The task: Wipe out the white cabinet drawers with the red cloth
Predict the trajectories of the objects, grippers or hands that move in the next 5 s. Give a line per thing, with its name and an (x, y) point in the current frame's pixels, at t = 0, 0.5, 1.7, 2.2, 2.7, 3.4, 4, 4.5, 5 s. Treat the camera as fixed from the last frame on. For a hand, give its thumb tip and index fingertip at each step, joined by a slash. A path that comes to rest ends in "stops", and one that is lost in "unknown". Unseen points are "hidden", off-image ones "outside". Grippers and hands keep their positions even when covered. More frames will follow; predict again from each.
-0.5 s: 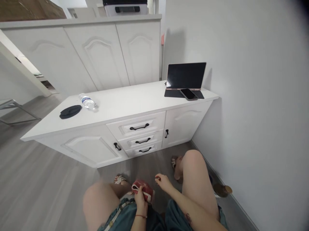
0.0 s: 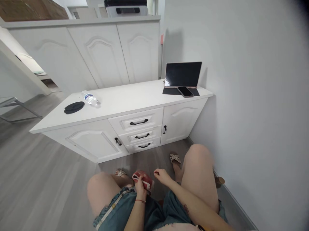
red cloth: (144, 180) hidden (147, 175) (136, 173) (119, 170) (102, 143) (125, 132) (137, 137) (133, 129)
white drawer with black handle: (139, 121) (139, 121) (138, 124) (140, 127) (142, 134) (145, 148) stops
right hand: (156, 174)/(153, 174) (153, 170)/(151, 170) (140, 125)/(140, 126) (141, 130)/(140, 131) (142, 138)/(143, 140) (145, 153)/(145, 154) stops

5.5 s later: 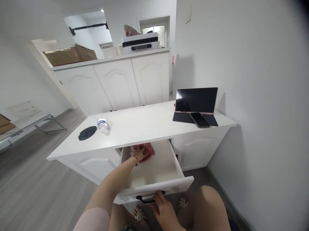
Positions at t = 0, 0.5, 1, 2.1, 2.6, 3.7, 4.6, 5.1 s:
red cloth: (151, 154) (161, 149) (163, 156) (150, 171) (139, 172) (89, 203) (137, 189) (155, 182)
right hand: (153, 203)/(151, 202) (152, 205)/(152, 202) (153, 205)/(152, 202) (153, 204)/(151, 201) (152, 203)/(151, 202) (151, 203)/(152, 203) (189, 179)/(185, 173) (190, 177)/(186, 173)

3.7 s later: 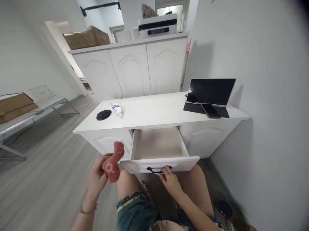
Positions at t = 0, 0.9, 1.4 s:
red cloth: (113, 163) (148, 161) (163, 159)
left hand: (112, 164)/(113, 157) (143, 171)/(150, 161) (166, 169)/(169, 159)
right hand: (160, 173)/(160, 174) (195, 157)/(192, 153) (196, 155)/(192, 153)

